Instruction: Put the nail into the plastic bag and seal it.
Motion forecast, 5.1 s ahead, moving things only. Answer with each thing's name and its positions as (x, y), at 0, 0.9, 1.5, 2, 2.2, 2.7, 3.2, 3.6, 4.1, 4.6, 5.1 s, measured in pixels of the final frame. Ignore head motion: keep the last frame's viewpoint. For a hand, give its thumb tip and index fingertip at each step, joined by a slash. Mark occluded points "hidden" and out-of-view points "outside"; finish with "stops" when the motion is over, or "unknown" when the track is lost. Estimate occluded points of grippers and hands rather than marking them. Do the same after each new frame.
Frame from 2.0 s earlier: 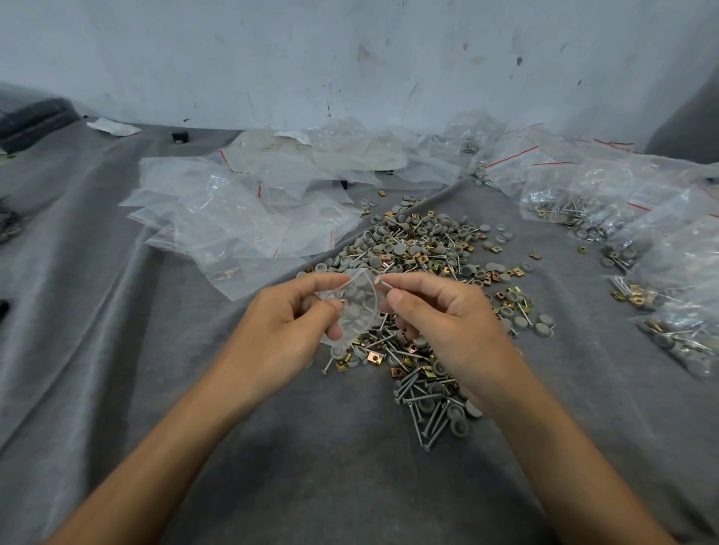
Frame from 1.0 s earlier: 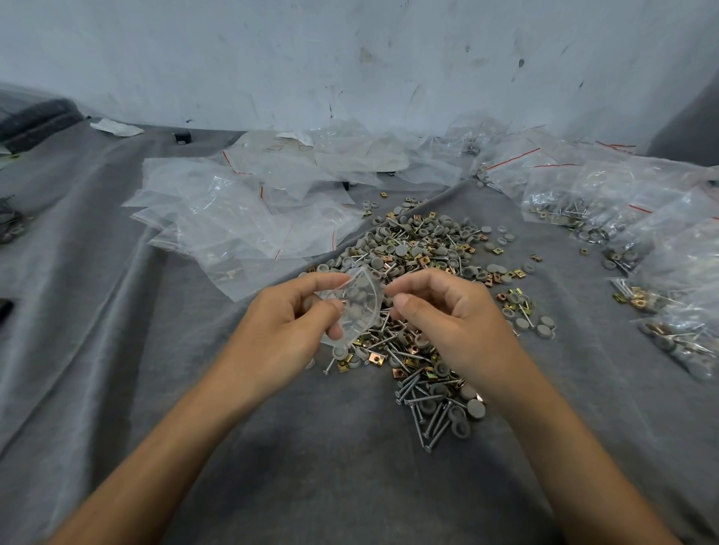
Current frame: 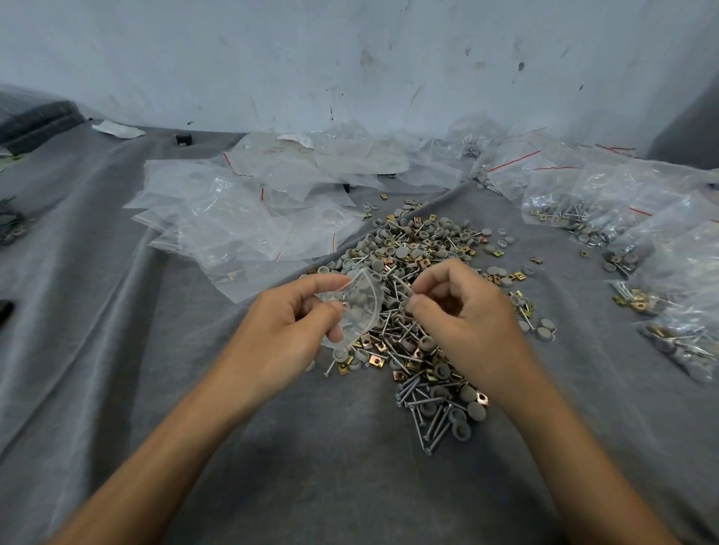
right hand: (409, 298)/(414, 294) (378, 345)/(380, 346) (417, 332)/(416, 294) (379, 331)/(374, 324) (372, 338)/(378, 319) (368, 348)/(372, 336) (404, 307)/(384, 290) (400, 290)/(389, 287) (384, 294)/(383, 298) (393, 294)/(392, 290) (371, 381)/(385, 372)

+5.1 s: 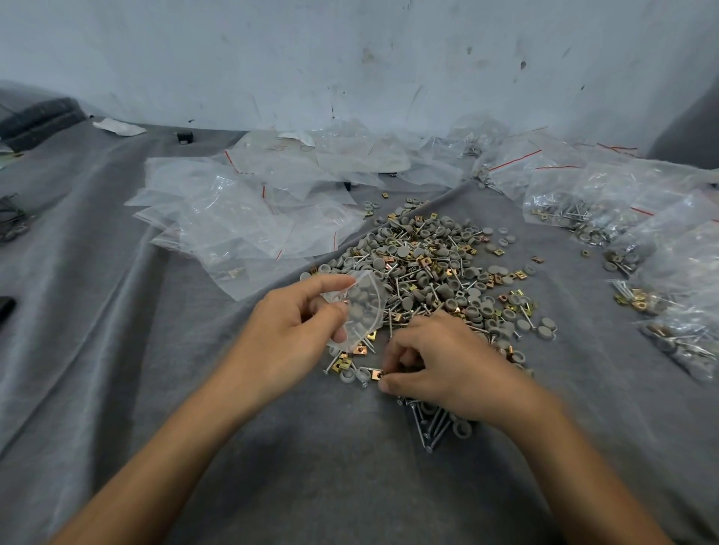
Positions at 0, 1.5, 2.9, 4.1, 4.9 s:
left hand: (341, 304)/(358, 280) (330, 294)/(349, 273) (339, 302)/(356, 277) (334, 300)/(350, 272) (340, 304)/(358, 280)
right hand: (372, 379)/(385, 370) (381, 320)/(379, 327) (394, 288)/(396, 294) (393, 379)/(395, 374) (379, 309)/(382, 304)

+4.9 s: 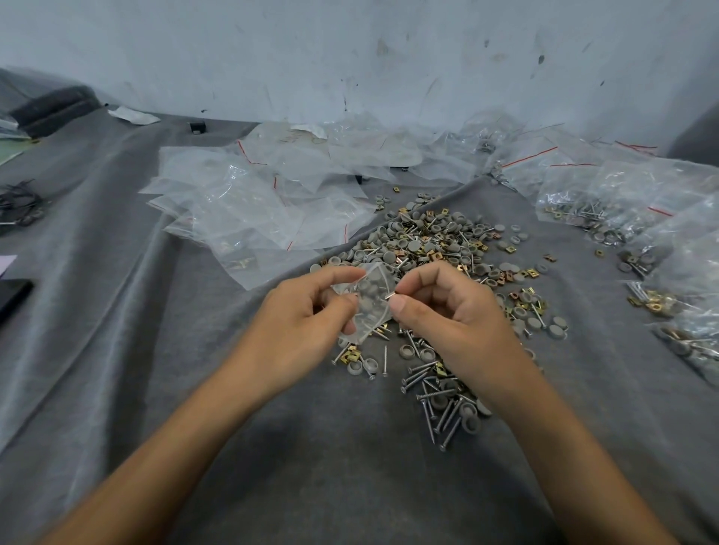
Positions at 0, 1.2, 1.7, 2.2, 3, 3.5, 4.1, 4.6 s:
clear zip bag of hardware: (366, 302) (362, 297) (359, 295) (246, 270) (294, 266) (322, 274) (325, 276) (357, 303)
left hand: (352, 296)/(370, 272) (345, 289)/(363, 265) (340, 284)/(358, 262) (224, 244)/(227, 232) (285, 249)/(304, 242) (307, 265)/(330, 259) (310, 267)/(330, 259) (338, 286)/(358, 276)
right hand: (391, 302)/(394, 297) (427, 373)/(437, 366) (426, 375)/(436, 368) (429, 339)/(435, 353) (436, 298)/(428, 305) (443, 284)/(421, 273) (420, 303)/(415, 286) (416, 307)/(412, 307)

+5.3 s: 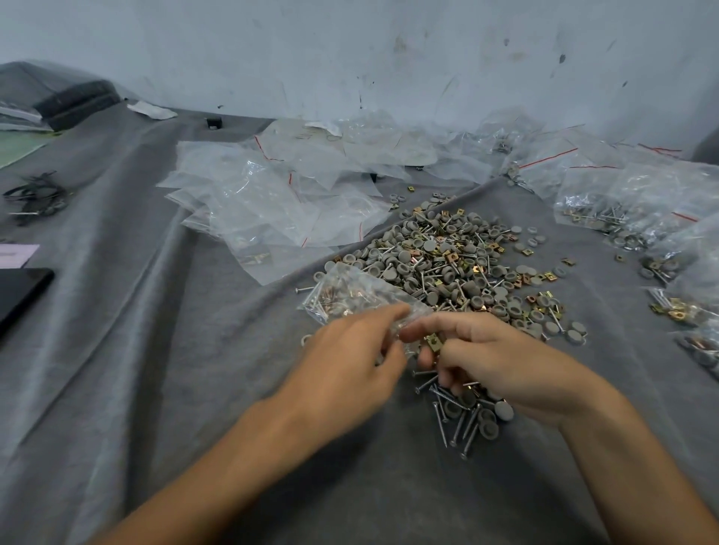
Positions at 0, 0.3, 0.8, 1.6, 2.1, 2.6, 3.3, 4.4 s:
clear zip bag of hardware: (357, 300) (358, 300) (383, 300) (387, 296) (384, 295) (388, 299) (383, 304) (379, 288)
round grey plastic cap: hidden hidden hidden hidden hidden (462, 286) (435, 289) hidden
left hand: (407, 338)/(417, 298) (410, 333)/(419, 292) (379, 307)/(394, 273) (376, 304)/(391, 267) (375, 301)/(389, 267) (379, 306)/(395, 278) (390, 313)/(402, 280) (364, 289)/(373, 256)
right hand: (435, 352)/(398, 342) (421, 336)/(399, 327) (461, 292)/(458, 301) (434, 334)/(423, 318) (441, 333)/(429, 322) (457, 300)/(451, 285) (426, 305)/(420, 288) (419, 308)/(418, 306)

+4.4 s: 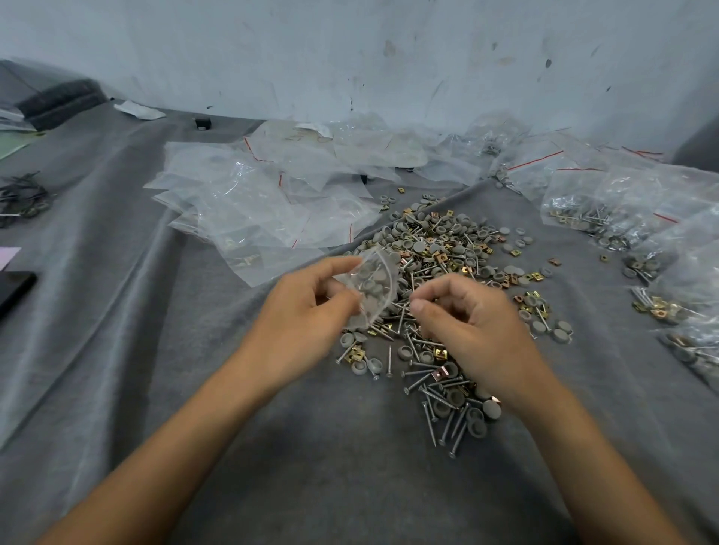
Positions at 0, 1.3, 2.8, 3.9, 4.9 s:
clear zip bag of hardware: (368, 289) (357, 281) (373, 303) (371, 300) (377, 302)
left hand: (353, 290)/(363, 258) (342, 285)/(356, 252) (369, 305)/(382, 273) (363, 298)/(377, 265) (385, 289)/(369, 283)
right hand: (408, 309)/(407, 307) (364, 372)/(354, 357) (407, 303)/(402, 289) (409, 323)/(411, 320) (399, 301)/(401, 283)

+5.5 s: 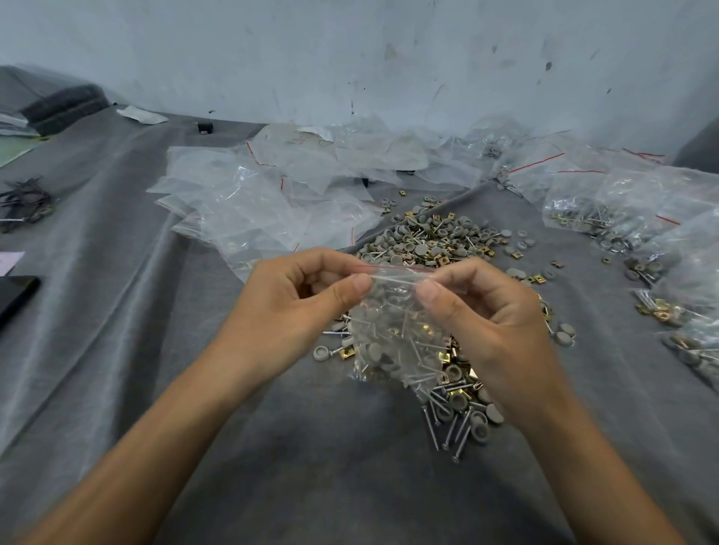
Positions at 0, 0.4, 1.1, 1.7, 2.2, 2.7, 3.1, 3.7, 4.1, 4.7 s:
clear zip bag of hardware: (395, 326) (400, 348) (406, 362) (408, 359) (410, 350) (412, 336) (389, 325) (385, 334) (389, 340) (390, 342)
left hand: (369, 285)/(376, 278) (394, 305)/(396, 306) (408, 318)/(411, 314) (397, 312)/(399, 310) (398, 305)/(396, 305) (376, 283)/(375, 286) (359, 273)/(360, 279) (388, 293)/(386, 284) (400, 309)/(406, 293) (403, 312)/(406, 299)
right hand: (423, 287)/(421, 291) (404, 311)/(409, 291) (407, 324)/(416, 328) (425, 324)/(430, 329) (441, 318)/(449, 325) (481, 299)/(492, 308) (433, 305)/(431, 293) (429, 306)/(425, 306) (416, 315)/(411, 312) (411, 313)/(408, 315)

